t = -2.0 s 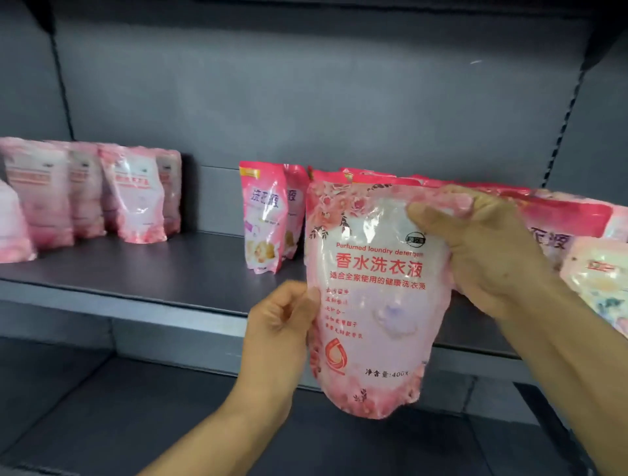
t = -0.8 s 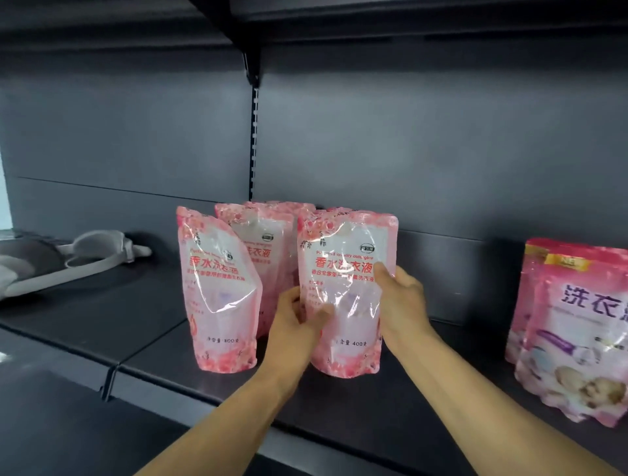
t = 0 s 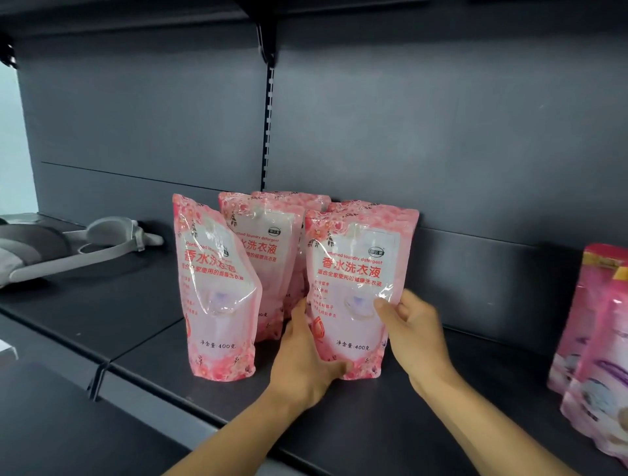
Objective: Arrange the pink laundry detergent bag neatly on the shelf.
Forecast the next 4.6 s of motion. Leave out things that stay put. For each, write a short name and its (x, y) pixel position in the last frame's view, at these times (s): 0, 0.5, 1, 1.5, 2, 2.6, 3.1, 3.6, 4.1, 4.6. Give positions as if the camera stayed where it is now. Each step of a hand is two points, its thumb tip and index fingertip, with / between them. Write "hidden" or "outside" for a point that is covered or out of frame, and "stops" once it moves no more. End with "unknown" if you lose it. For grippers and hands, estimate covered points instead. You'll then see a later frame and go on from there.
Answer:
left hand: (354, 367)/(316, 298) (348, 366)/(310, 298) (399, 413)/(393, 339) outside unknown
right hand: (375, 299)/(369, 285) (375, 301)/(370, 291) (460, 400)/(462, 347) outside unknown

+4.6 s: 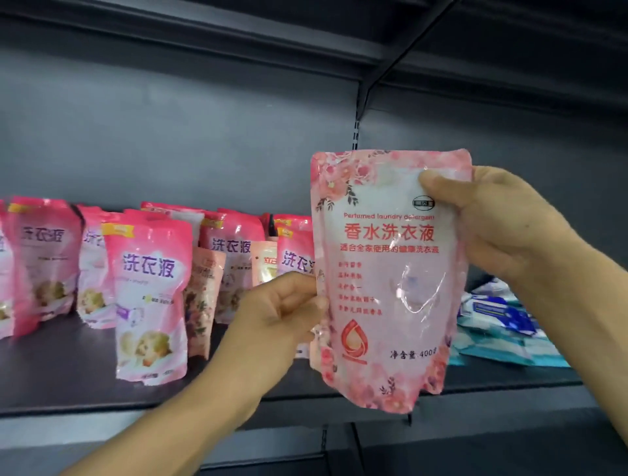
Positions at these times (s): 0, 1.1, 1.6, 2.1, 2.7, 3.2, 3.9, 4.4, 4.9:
pale pink floral detergent pouch: (388, 280) outside outside outside outside outside outside outside outside
left hand: (326, 300)/(342, 301) outside outside outside outside outside outside outside outside
right hand: (416, 175)/(396, 179) outside outside outside outside outside outside outside outside

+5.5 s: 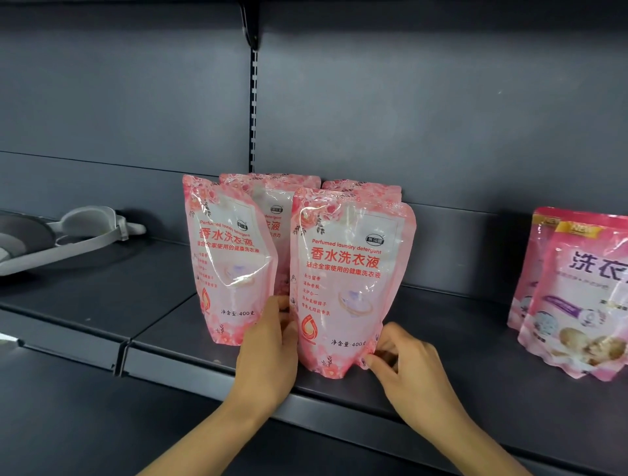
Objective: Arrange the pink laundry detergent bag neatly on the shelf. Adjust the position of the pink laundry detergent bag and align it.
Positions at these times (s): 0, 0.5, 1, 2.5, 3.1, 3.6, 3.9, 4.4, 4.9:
pale pink floral detergent pouch: (232, 260) (232, 260) (240, 262) (246, 262) (240, 252) (225, 264) stops
bright pink baby-print detergent pouch: (584, 299) (584, 299) (584, 299) (584, 299) (584, 299) (584, 299) (584, 299) (583, 292) outside
left hand: (292, 317)/(300, 303) (257, 299)/(217, 253) (268, 320)/(204, 252) (255, 330)/(211, 253) (257, 303)/(214, 233) (491, 363)/(490, 310) (612, 376)/(620, 338) outside/(550, 257) outside/(605, 284)
right hand: (360, 354)/(364, 347) (325, 259)/(339, 235) (259, 194)/(263, 192) (265, 188)/(272, 196) (295, 166)/(293, 165) (582, 276)/(573, 268) outside outside outside

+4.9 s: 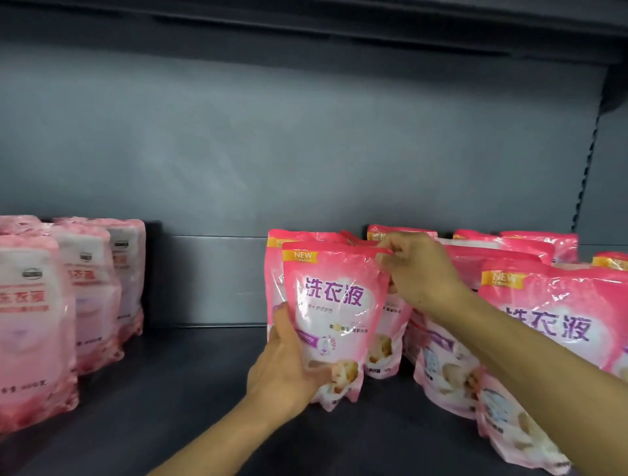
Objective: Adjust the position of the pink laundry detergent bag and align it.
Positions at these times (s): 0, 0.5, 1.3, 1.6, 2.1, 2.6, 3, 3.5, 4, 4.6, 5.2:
pale pink floral detergent pouch: hidden (467, 241) (467, 241) (465, 244) (554, 231) outside outside (172, 393) (114, 415) (148, 385) (92, 386)
bright pink baby-print detergent pouch: (334, 319) (351, 320) stops
left hand: (355, 371)/(303, 302) (352, 365)/(317, 303) (418, 226)/(419, 205) (408, 246)/(414, 248) (471, 193)/(487, 190) outside (625, 175)/(557, 129) (201, 411)/(196, 340) outside/(118, 356) (225, 443)/(117, 357) (117, 464)/(75, 396)
right hand: (378, 252)/(370, 261) (399, 256)/(393, 264) (489, 244)/(485, 241) (475, 261)/(476, 260) (556, 187)/(544, 190) outside outside (257, 246)/(257, 252) (189, 279)/(197, 289) (183, 295)/(136, 296) (141, 288)/(155, 279)

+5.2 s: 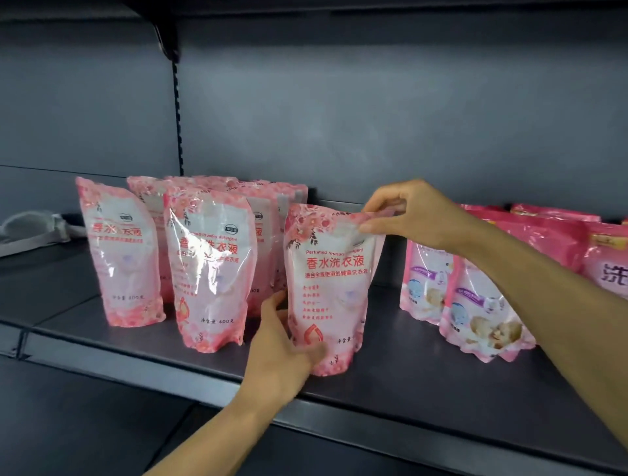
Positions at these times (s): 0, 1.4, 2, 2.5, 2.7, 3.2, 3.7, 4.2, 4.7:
bright pink baby-print detergent pouch: (496, 299) (496, 299) (496, 299) (496, 299) (501, 285) (550, 297) (581, 305) stops
bright pink baby-print detergent pouch: (427, 275) (427, 275) (427, 275) (427, 275) (427, 275) (427, 275) (427, 275) (445, 252) (430, 241)
left hand: (327, 346)/(298, 297) (319, 358)/(291, 307) (317, 371)/(279, 291) (455, 348)/(440, 284) (482, 325)/(460, 276) (539, 336)/(507, 298) (489, 296)/(458, 257) (461, 302)/(395, 262) (430, 288)/(380, 250)
right hand: (354, 228)/(362, 223) (346, 304)/(340, 306) (369, 333)/(380, 308) (556, 267)/(574, 239) (556, 236)/(563, 198) (600, 226)/(600, 237) (543, 202)/(547, 203) (454, 212)/(454, 211) (440, 197)/(440, 202)

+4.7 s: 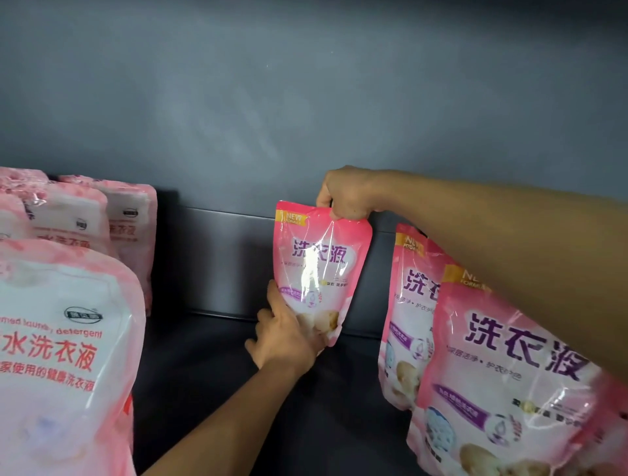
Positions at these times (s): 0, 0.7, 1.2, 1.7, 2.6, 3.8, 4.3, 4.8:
bright pink baby-print detergent pouch: (510, 383) (510, 383) (510, 383) (510, 383) (510, 383) (318, 359) (317, 354) (311, 353)
bright pink baby-print detergent pouch: (319, 272) (319, 270) (312, 210) stops
bright pink baby-print detergent pouch: (410, 314) (410, 314) (403, 309) (327, 298) (315, 301) (307, 221) stops
left hand: (332, 330)/(269, 278) (317, 318)/(257, 283) (370, 383)/(334, 319) (337, 382)/(288, 314) (330, 363)/(254, 298) outside/(258, 352) (324, 456)/(252, 348) (326, 451)/(246, 344)
right hand: (342, 207)/(340, 215) (358, 198)/(350, 191) (429, 255)/(425, 260) (319, 239)/(311, 239) (345, 226)/(350, 225) (325, 245)/(355, 260) (355, 280)/(356, 261) (363, 317)/(362, 302)

